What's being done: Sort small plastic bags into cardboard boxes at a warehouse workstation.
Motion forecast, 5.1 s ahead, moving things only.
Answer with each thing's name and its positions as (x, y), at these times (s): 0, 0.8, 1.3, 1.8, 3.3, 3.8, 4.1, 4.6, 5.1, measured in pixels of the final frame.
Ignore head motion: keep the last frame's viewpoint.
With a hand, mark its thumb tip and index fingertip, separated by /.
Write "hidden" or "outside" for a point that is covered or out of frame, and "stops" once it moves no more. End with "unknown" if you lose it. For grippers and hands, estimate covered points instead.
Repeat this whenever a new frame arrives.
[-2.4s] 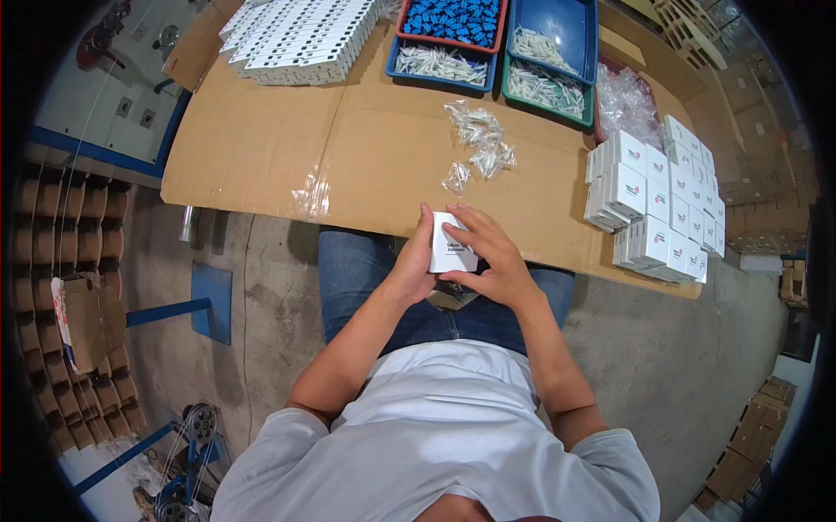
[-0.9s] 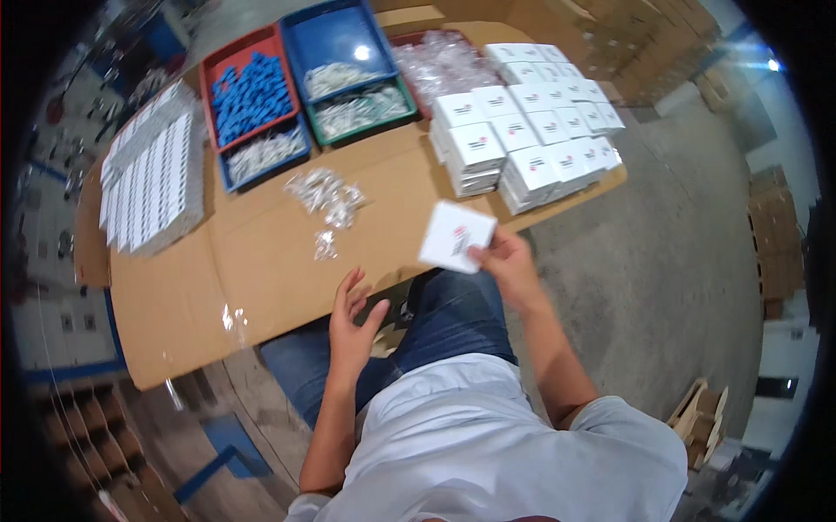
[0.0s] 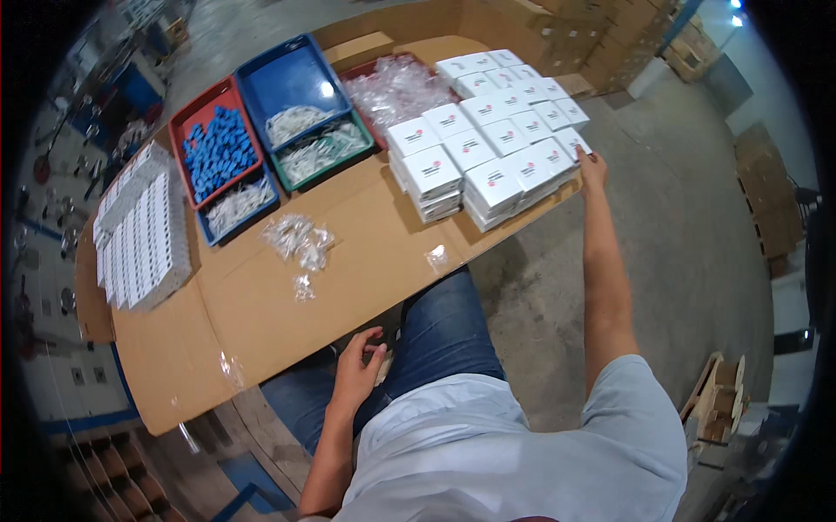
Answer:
small clear plastic bag: (303, 286) (317, 280) (306, 308) (323, 303) (286, 266) hidden hidden hidden (341, 148)
small clear plastic bag: (321, 240) (329, 232) (368, 245) (356, 252) (327, 82) (397, 279) (432, 287) (409, 273) (355, 169)
left hand: (384, 347)/(379, 330) (317, 283)/(310, 284) (303, 308)/(301, 300) (314, 299)/(325, 288) (280, 261)/(296, 259) (319, 150)/(312, 153) (330, 156)/(329, 146) (323, 136)/(326, 134) (353, 152)/(352, 150)
right hand: (577, 146)/(586, 153) (347, 235)/(340, 230) (377, 226)/(370, 222) (368, 235)/(359, 236) (333, 76)/(341, 77) (410, 269)/(407, 274) (442, 275)/(438, 277) (418, 264)/(414, 266) (372, 164)/(375, 160)

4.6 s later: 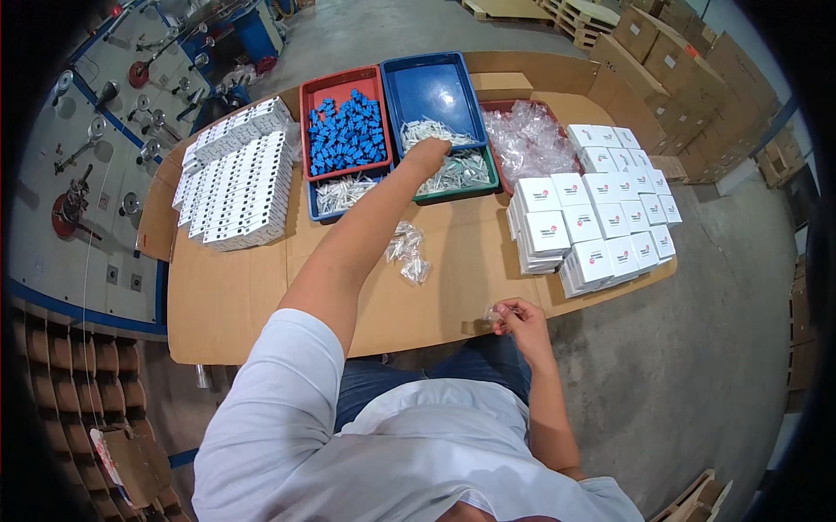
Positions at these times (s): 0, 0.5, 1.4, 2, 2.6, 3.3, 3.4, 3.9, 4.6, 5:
small clear plastic bag: (494, 315) (480, 208) hidden hidden hidden hidden hidden hidden hidden hidden
small clear plastic bag: hidden hidden (393, 246) (372, 260) (381, 278) (365, 277) (363, 270) (343, 202) (349, 185) (343, 184)
small clear plastic bag: hidden hidden (416, 269) (427, 261) (442, 262) (464, 266) (463, 266) (398, 209) (375, 173) (372, 172)
left hand: (441, 158)/(443, 157) (473, 188)/(471, 185) (385, 253)/(392, 242) (365, 249)/(368, 245) (373, 262)/(377, 260) (360, 264)/(371, 264) (354, 258)/(367, 259) (343, 195)/(346, 207) (335, 184)/(341, 174) (333, 179)/(334, 172)
right hand: (501, 307)/(496, 307) (489, 207)/(492, 203) (455, 227)/(442, 219) (433, 258)/(429, 255) (444, 248)/(439, 246) (464, 255)/(455, 252) (459, 257)/(452, 255) (380, 196)/(397, 208) (380, 165)/(376, 163) (374, 160)/(370, 162)

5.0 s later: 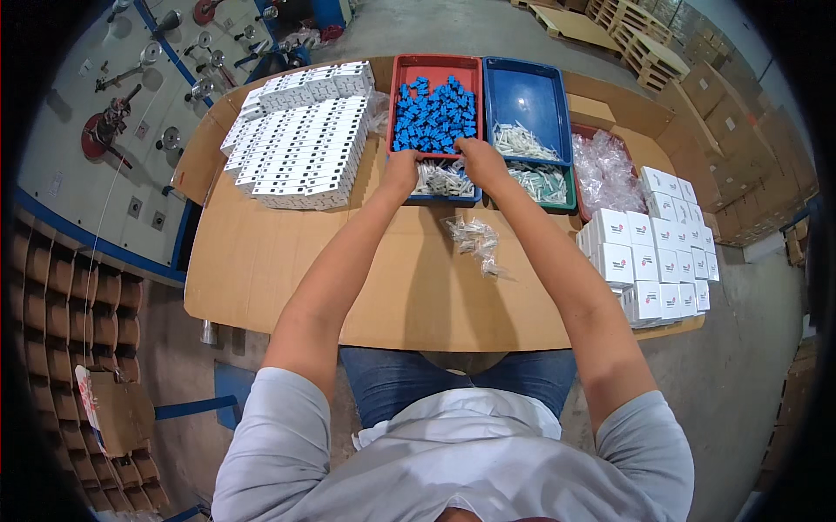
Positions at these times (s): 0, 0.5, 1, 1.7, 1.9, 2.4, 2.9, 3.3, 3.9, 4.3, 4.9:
small clear plastic bag: (425, 170) (428, 163) (477, 168) hidden hidden hidden hidden hidden hidden hidden hidden
small clear plastic bag: (460, 166) (459, 162) (511, 168) hidden hidden hidden hidden hidden hidden hidden hidden
small clear plastic bag: hidden hidden hidden (462, 240) (468, 244) (443, 238) (434, 275) (418, 301) (423, 301) (440, 270) (516, 133)
small clear plastic bag: hidden hidden hidden (489, 268) (491, 266) (528, 262) (559, 197) (558, 147) (552, 128) (566, 114) (498, 304)
left hand: (415, 162)/(418, 155) (422, 154)/(422, 150) (484, 175)/(476, 153) (460, 263)/(459, 239) (464, 258)/(465, 242) (440, 234)/(439, 230) (432, 269)/(440, 265) (423, 297)/(425, 294) (422, 287)/(432, 291) (436, 256)/(448, 262) (515, 133)/(520, 123)
right hand: (465, 154)/(460, 156) (467, 158)/(463, 158) (518, 173)/(518, 167) (529, 263)/(529, 243) (497, 277)/(497, 263) (540, 262)/(531, 252) (566, 187)/(558, 184) (543, 134)/(557, 140) (556, 117)/(560, 118) (576, 109)/(574, 118) (514, 299)/(508, 303)

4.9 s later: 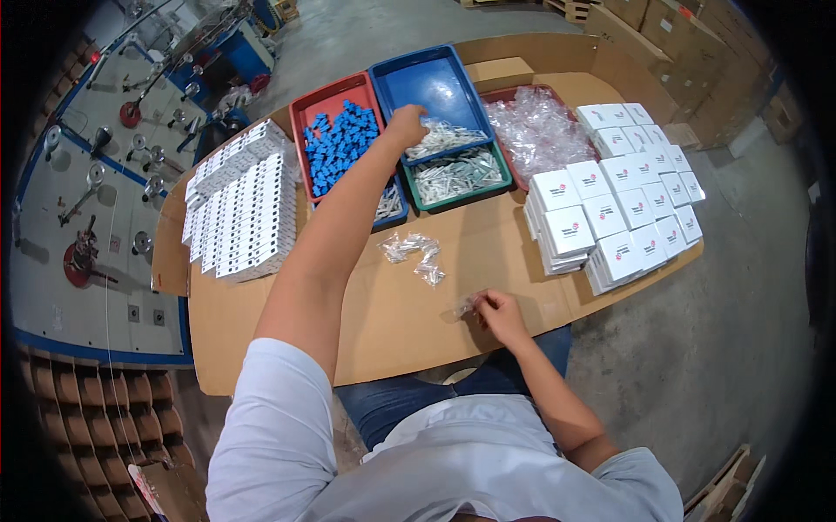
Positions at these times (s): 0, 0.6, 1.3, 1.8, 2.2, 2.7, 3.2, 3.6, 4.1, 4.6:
small clear plastic bag: (426, 128) (444, 122) (500, 107) hidden hidden hidden hidden hidden hidden hidden
small clear plastic bag: (461, 308) (460, 309) (457, 303) (575, 112) hidden hidden hidden hidden hidden hidden
small clear plastic bag: hidden hidden hidden (414, 243) (420, 242) (400, 237) (429, 225) (445, 177) (459, 169) (463, 148)
small clear plastic bag: hidden hidden hidden (435, 245) (434, 250) (446, 242) (477, 222) (474, 165) (479, 159) (477, 142)
left hand: (424, 129)/(426, 116) (443, 119)/(442, 115) (510, 105)/(492, 103) (411, 235)/(409, 226) (421, 251)/(427, 237) (389, 227)/(395, 222) (430, 217)/(426, 223) (451, 158)/(445, 169) (456, 171)/(453, 177) (464, 148)/(463, 145)
right hand: (475, 298)/(470, 304) (474, 301)/(469, 305) (475, 294)/(469, 299) (574, 105)/(580, 100) (455, 248)/(443, 239) (445, 235)/(439, 234) (478, 208)/(479, 207) (463, 156)/(474, 154) (478, 144)/(482, 147) (475, 133)/(478, 136)

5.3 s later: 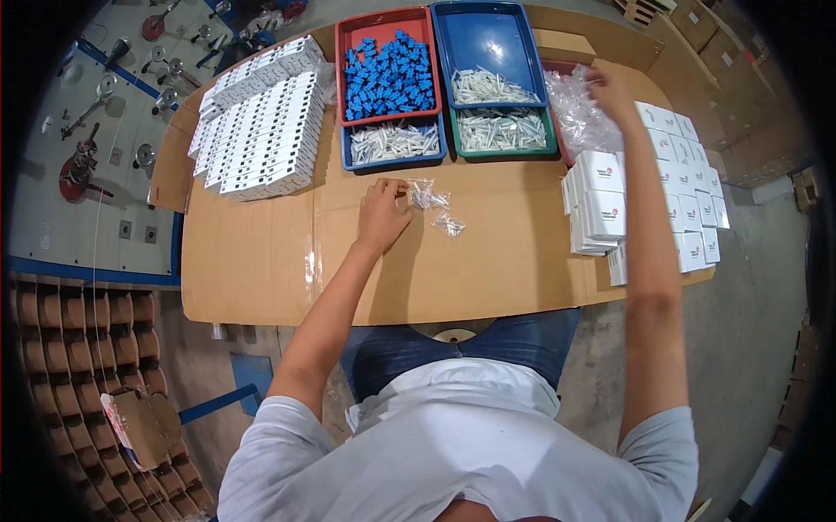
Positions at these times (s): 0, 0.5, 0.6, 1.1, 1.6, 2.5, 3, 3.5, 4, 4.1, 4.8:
small clear plastic bag: (419, 193) (420, 198) (410, 192) (398, 272) (392, 233) (385, 133) (392, 129) (389, 122) (379, 125) (382, 127) hidden
small clear plastic bag: (438, 200) (433, 204) (444, 210) (512, 256) (502, 222) (424, 126) (417, 122) (409, 117) (408, 120) (411, 122) (456, 105)
left hand: (406, 201)/(404, 187) (416, 192)/(410, 189) (409, 192)/(406, 191) (398, 255)/(405, 257) (379, 215)/(401, 214) (376, 132)/(374, 116) (384, 126)/(386, 115) (379, 119)/(378, 112) (374, 123)/(371, 117) (376, 123)/(372, 116) (415, 129)/(410, 117)
right hand: (589, 86)/(584, 77) (437, 203)/(437, 196) (450, 203)/(450, 196) (512, 240)/(513, 243) (506, 197)/(487, 204) (419, 124)/(424, 121) (417, 112)/(414, 104) (420, 109)/(417, 105) (414, 110)/(417, 107) (419, 113)/(419, 109) (460, 99)/(466, 92)

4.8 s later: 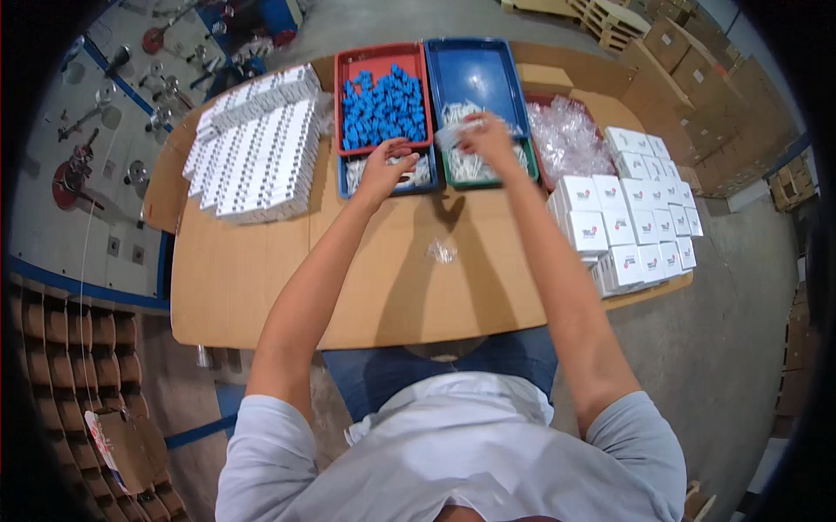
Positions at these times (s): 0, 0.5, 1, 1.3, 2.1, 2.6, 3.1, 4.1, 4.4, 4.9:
small clear plastic bag: (443, 251) (437, 253) (452, 272) (454, 293) (507, 225) (512, 156) (547, 143) (514, 136) stops
left hand: (415, 156)/(410, 145) (433, 251)/(425, 237) (445, 267)/(445, 255) (437, 281)/(434, 265) (375, 289)/(369, 279) (375, 291)/(369, 279) (390, 286)/(385, 274) (378, 293)/(374, 283) stops
right hand: (456, 129)/(462, 123) (589, 122)/(591, 120) (449, 265)/(441, 258) (456, 280)/(449, 278) (515, 210)/(502, 207) (514, 140)/(514, 142) (550, 148)/(552, 144) (517, 127)/(517, 125) stops

